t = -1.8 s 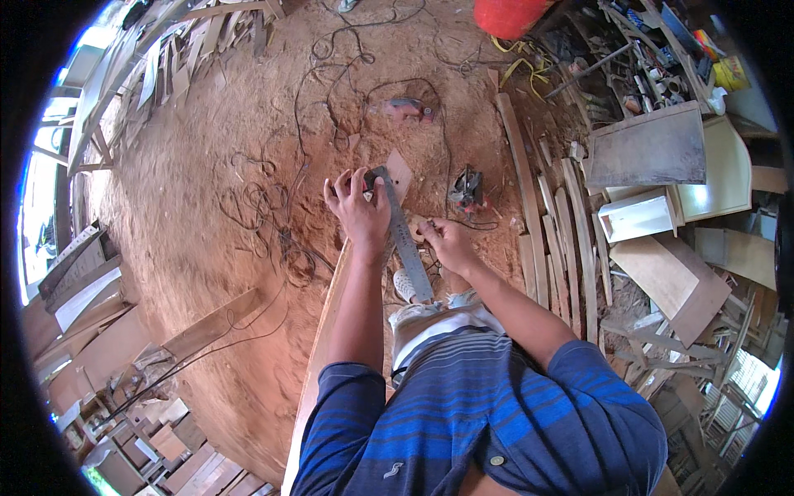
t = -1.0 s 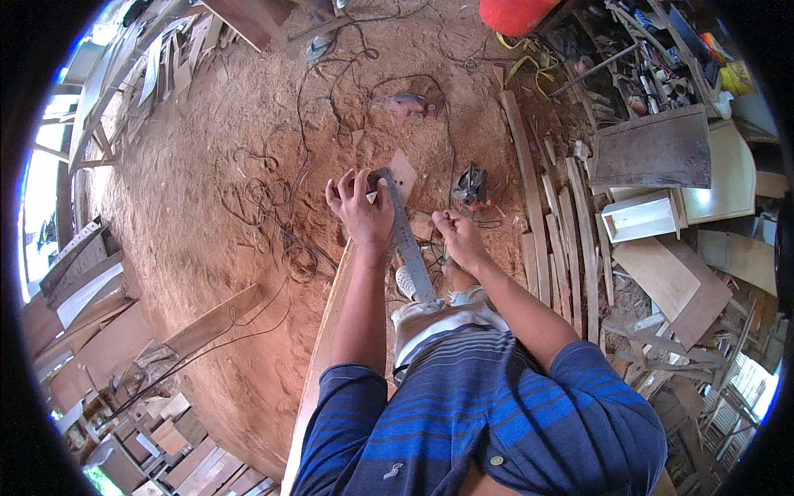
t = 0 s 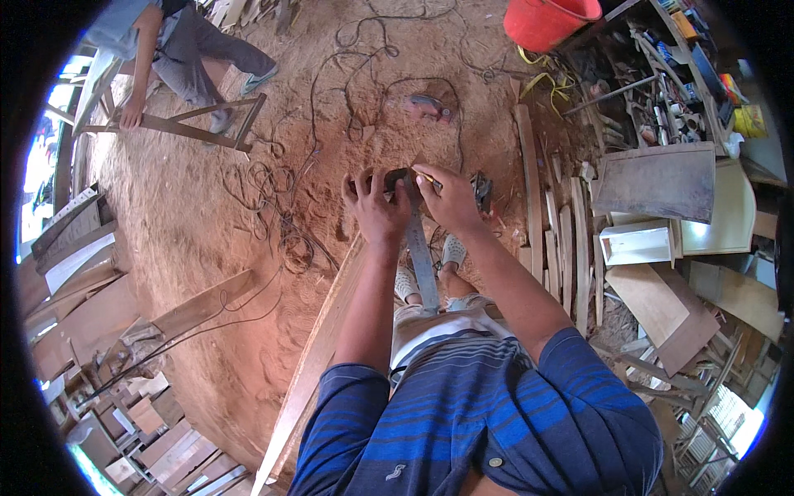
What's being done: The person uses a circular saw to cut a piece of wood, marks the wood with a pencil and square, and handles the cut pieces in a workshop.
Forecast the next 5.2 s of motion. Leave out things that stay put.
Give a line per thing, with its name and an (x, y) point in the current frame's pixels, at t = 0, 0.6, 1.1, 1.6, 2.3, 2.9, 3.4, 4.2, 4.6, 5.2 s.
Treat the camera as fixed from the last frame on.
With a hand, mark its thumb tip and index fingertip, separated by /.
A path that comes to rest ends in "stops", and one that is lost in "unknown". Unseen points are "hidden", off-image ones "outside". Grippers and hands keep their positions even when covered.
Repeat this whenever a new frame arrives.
metal try square with red handle: (416, 236) (416, 238) (417, 235) (413, 234) (470, 188) (449, 201) (412, 213) (412, 226) stops
pencil: (428, 179) (426, 190) (425, 176) (419, 157) hidden hidden hidden (453, 242) (463, 201) (448, 200)
long wooden plank with angled end: (325, 337) (323, 342) (323, 337) (326, 334) (334, 320) (331, 323) (331, 316) stops
left hand: (398, 183)/(386, 170) (399, 184)/(386, 171) (401, 183)/(388, 171) (396, 183)/(384, 170) (388, 271)/(363, 247) (400, 275)/(370, 246) (392, 192)/(369, 177) (388, 196)/(379, 190) (399, 196)/(390, 188) (398, 195)/(390, 187)
right hand: (418, 177)/(417, 164) (421, 194)/(419, 186) (417, 175)/(417, 172) (410, 157)/(412, 160) (454, 226)/(462, 230) (440, 242)/(448, 244) (417, 262)/(425, 256) (457, 232)/(448, 237) (463, 202)/(459, 196) (439, 201)/(436, 194)

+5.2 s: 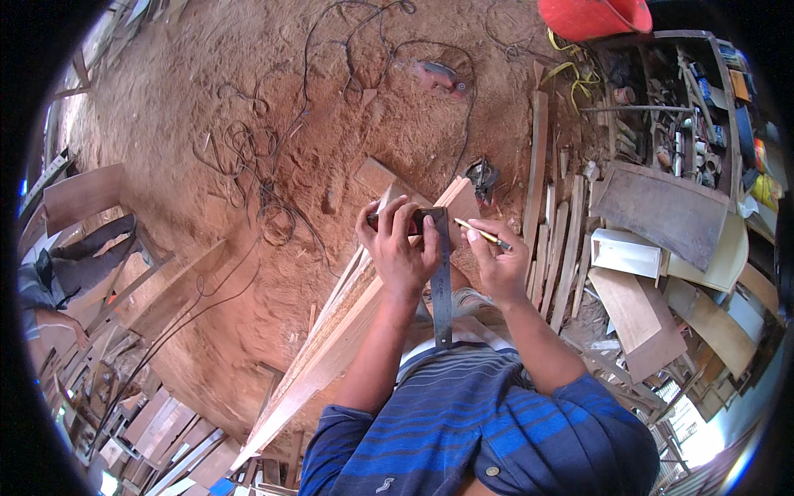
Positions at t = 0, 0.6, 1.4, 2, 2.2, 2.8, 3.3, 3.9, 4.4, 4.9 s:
metal try square with red handle: (440, 263) (445, 269) (448, 271) (448, 273) (447, 274) (446, 278) (510, 233) (532, 295) (528, 258) (533, 206)
pencil: (483, 234) (452, 232) (453, 227) (455, 229) (463, 282) (463, 292) hidden hidden hidden hidden
long wooden plank with angled end: (342, 347) (339, 349) (335, 355) (333, 360) (334, 362) (332, 369) (341, 355) (338, 357) (393, 270) (310, 249)
left hand: (425, 219)/(416, 208) (421, 217)/(412, 205) (419, 216)/(410, 204) (419, 216)/(410, 203) (417, 215)/(407, 204) (416, 214)/(405, 202) (418, 209)/(386, 181) (388, 299)/(361, 272) (393, 278)/(368, 256) (345, 275)/(302, 263)
right hand: (472, 234)/(470, 224) (455, 246)/(449, 228) (455, 237)/(450, 222) (454, 232)/(451, 217) (458, 278)/(453, 264) (456, 288)/(453, 278) (485, 266)/(478, 269) (514, 309)/(515, 312) (521, 279)/(518, 275) (530, 223)/(527, 225)

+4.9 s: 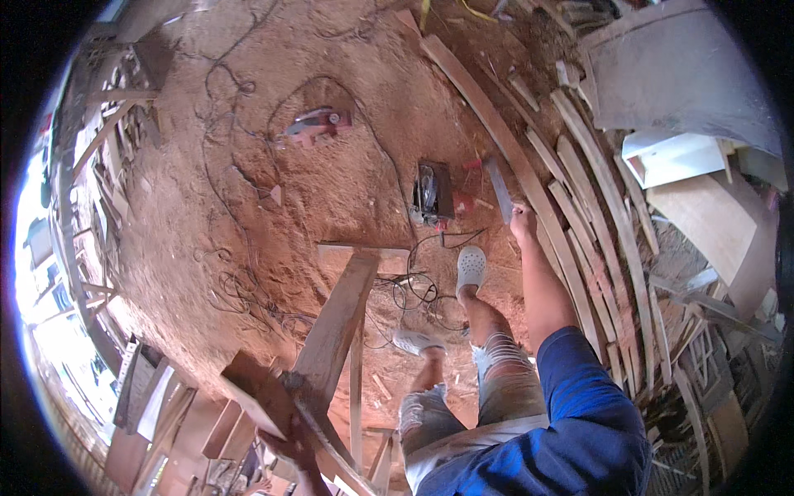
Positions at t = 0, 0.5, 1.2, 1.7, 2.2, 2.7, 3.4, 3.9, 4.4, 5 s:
long wooden plank with angled end: (267, 403) (255, 454) (266, 442) (283, 439) (270, 464) (279, 417) (293, 441) (293, 444) (327, 470) (322, 468)
red and grey circular saw: (435, 193) (435, 193) (465, 184) (456, 260) (442, 424) (317, 430) (297, 405) (298, 408) (287, 403) (277, 405)
left hand: (293, 417)/(258, 422) (284, 427)/(252, 431) (293, 405)/(263, 406) (305, 406)/(280, 415) (287, 378)/(250, 367) (316, 418)/(291, 413) (313, 424)/(291, 416) (314, 421)/(293, 417) (300, 409)/(276, 401) (294, 417)/(270, 410)
right hand: (514, 203)/(515, 206) (497, 204)/(500, 206) (458, 214)/(462, 207) (446, 280)/(444, 258) (447, 462)/(454, 454) outside/(315, 461) (292, 481)/(290, 439) (290, 482)/(289, 442) (270, 494)/(269, 449) outside/(262, 453)

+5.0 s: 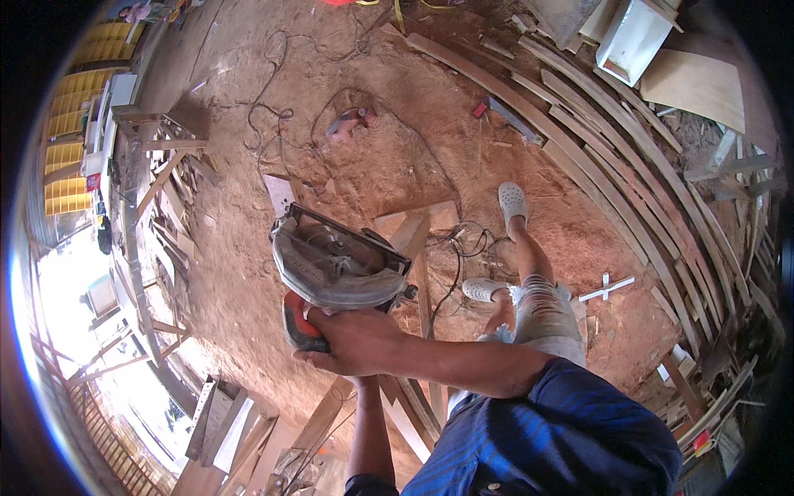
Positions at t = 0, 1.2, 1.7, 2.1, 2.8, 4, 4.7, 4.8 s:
long wooden plank with angled end: (392, 403) (386, 370) (388, 368) (383, 363) (380, 363) (384, 359) (378, 344) (379, 349)
red and grey circular saw: (335, 270) (335, 264) (331, 259) (327, 255) (334, 264) (414, 273) (631, 262) (631, 263)
left hand: (363, 343)/(339, 341) (378, 298)/(356, 302) (373, 301)/(356, 306) (374, 301)/(353, 305) (374, 303)/(353, 308) (374, 300)/(353, 304) (375, 298)/(345, 298) (377, 298)/(347, 299)
right hand: (299, 358)/(312, 313) (330, 285)/(328, 256) (327, 268)/(344, 263) (326, 271)/(340, 256) (326, 282)/(336, 263) (417, 279)/(431, 272) (625, 249)/(632, 261) (633, 247)/(638, 260)

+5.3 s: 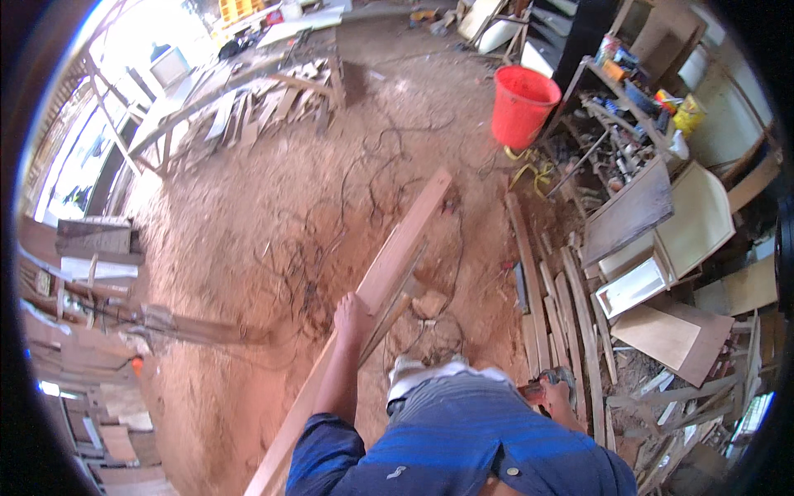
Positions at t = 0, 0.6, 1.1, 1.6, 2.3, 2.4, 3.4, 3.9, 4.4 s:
long wooden plank with angled end: (351, 322) (337, 352) (327, 359) (336, 346) (385, 259) (385, 253) (386, 272) (362, 311) (362, 310)
red and grey circular saw: (551, 384) (554, 380) (550, 386) (549, 390) (538, 413) (535, 413) (540, 368) (555, 295) (544, 265)
left hand: (365, 313)/(353, 301) (354, 328)/(343, 318) (353, 327)/(343, 316) (378, 297)/(358, 279) (420, 238)/(401, 224) (424, 236)/(404, 223) (436, 237)/(412, 227) (430, 237)/(408, 229) (429, 231)/(410, 223)
right hand: (540, 379)/(542, 384) (532, 383)/(542, 387) (532, 387)/(543, 394) (530, 391)/(540, 399) (522, 403)/(525, 409) (518, 401)/(521, 407) (527, 362)/(529, 367) (538, 297)/(539, 300) (530, 278)/(535, 278)

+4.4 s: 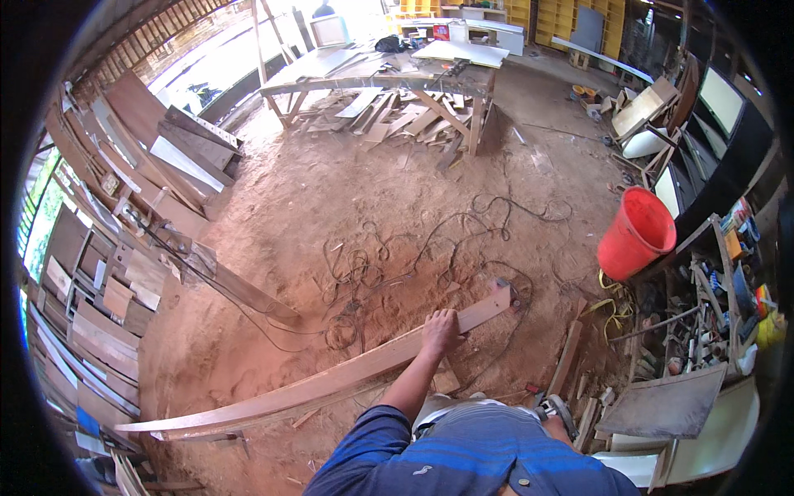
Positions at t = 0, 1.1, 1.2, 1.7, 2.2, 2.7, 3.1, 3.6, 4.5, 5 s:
long wooden plank with angled end: (366, 366) (388, 357) (368, 362) (357, 370) (364, 364) (369, 361) (370, 361) (370, 361) (371, 360) (431, 344)
red and grey circular saw: (556, 413) (558, 447) hidden hidden hidden hidden hidden hidden hidden hidden
left hand: (466, 335)/(454, 317) (471, 329)/(465, 309) (461, 331)/(454, 312) (472, 330)/(459, 312) (471, 331)/(459, 313) (470, 330)/(458, 313) (470, 329)/(458, 314) (469, 329)/(457, 314) (470, 330)/(457, 313) (471, 373)/(439, 374)
right hand: (535, 417)/(541, 419) (538, 443)/(546, 440) unknown

